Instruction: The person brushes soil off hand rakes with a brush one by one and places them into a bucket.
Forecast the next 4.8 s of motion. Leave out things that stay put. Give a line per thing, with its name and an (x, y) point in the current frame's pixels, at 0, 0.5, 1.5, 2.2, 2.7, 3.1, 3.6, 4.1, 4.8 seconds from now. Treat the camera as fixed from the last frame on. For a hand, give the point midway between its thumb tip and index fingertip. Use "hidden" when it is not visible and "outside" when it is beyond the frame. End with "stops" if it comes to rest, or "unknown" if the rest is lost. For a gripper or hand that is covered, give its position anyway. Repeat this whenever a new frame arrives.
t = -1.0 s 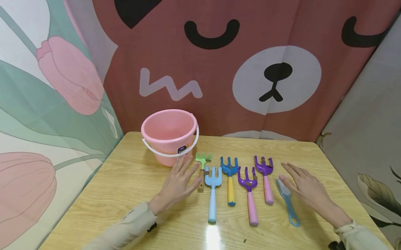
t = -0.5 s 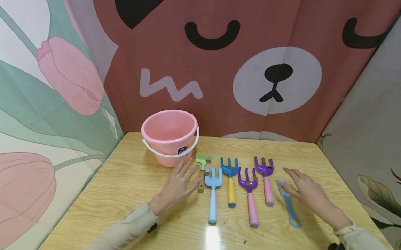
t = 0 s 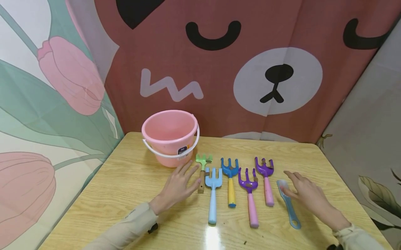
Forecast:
left hand: (201, 173) (200, 172) (198, 171) (199, 174) (200, 177) (202, 180) (202, 183) (203, 186) (202, 177)
right hand: (285, 181) (285, 183) (289, 191) (288, 195) (288, 194) (289, 196) (290, 197) (290, 197) (293, 203)

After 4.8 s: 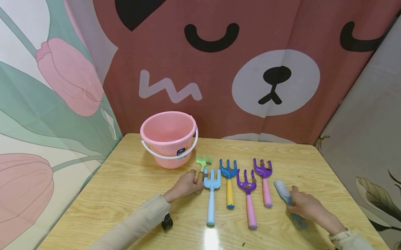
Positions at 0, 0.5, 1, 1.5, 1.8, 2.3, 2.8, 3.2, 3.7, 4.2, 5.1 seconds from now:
light blue brush: (289, 202) (290, 198) (290, 193) (292, 192) (293, 190) (290, 187) (279, 183) (272, 183) (266, 182) (261, 179) (249, 173)
right hand: (291, 204) (294, 203) (292, 195) (295, 197) (296, 195) (291, 189) (280, 184) (272, 184) (266, 184) (261, 179) (251, 173)

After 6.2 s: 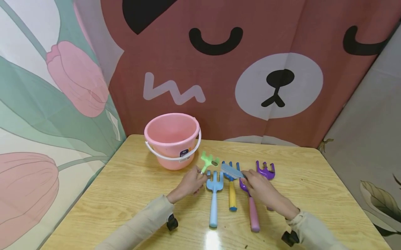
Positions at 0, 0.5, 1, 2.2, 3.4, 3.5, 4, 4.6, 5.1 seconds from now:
small green rake with wooden handle: (204, 168) (203, 168) (203, 168) (203, 167) (204, 167) (203, 166) (203, 165) (200, 160) (200, 158)
light blue brush: (241, 176) (238, 176) (236, 176) (231, 175) (229, 172) (230, 173) (229, 171) (234, 175) (234, 177)
left hand: (207, 176) (207, 176) (207, 176) (206, 174) (207, 174) (206, 173) (206, 171) (205, 167) (205, 164)
right hand: (243, 177) (240, 177) (237, 176) (232, 175) (230, 172) (231, 173) (230, 172) (236, 176) (236, 178)

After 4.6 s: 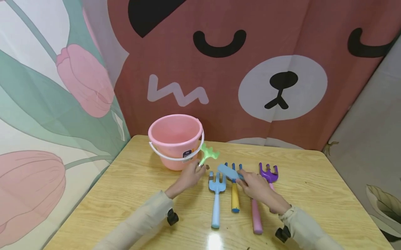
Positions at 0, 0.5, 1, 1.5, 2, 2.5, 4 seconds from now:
light blue brush: (237, 176) (237, 179) (237, 180) (236, 178) (235, 177) (234, 176) (232, 165)
right hand: (239, 177) (238, 180) (238, 180) (238, 179) (237, 180) (236, 179) (234, 166)

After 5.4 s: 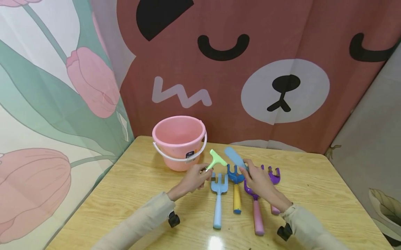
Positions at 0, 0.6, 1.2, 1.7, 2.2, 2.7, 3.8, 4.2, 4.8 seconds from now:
small green rake with wooden handle: (211, 166) (209, 162) (207, 159) (207, 159) (209, 158) (209, 155) (203, 142) (194, 134) (189, 129)
light blue brush: (241, 164) (241, 169) (241, 170) (241, 171) (240, 172) (239, 172) stops
left hand: (215, 171) (213, 169) (212, 166) (212, 165) (214, 163) (212, 162) (206, 148) (196, 138) (195, 136)
right hand: (243, 166) (242, 169) (242, 171) (242, 172) (241, 173) stops

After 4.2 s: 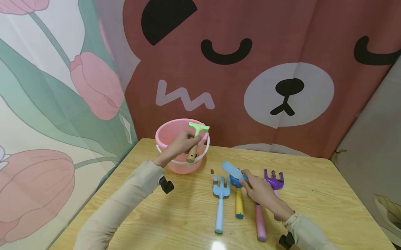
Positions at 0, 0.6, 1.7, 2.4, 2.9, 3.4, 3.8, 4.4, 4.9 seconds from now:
small green rake with wooden handle: (196, 137) (191, 132) (190, 141) (189, 143) (189, 143) (189, 143) (192, 138) hidden hidden
left hand: (198, 141) (197, 138) (193, 141) (190, 145) (189, 144) (191, 145) (190, 142) (192, 140) (192, 137)

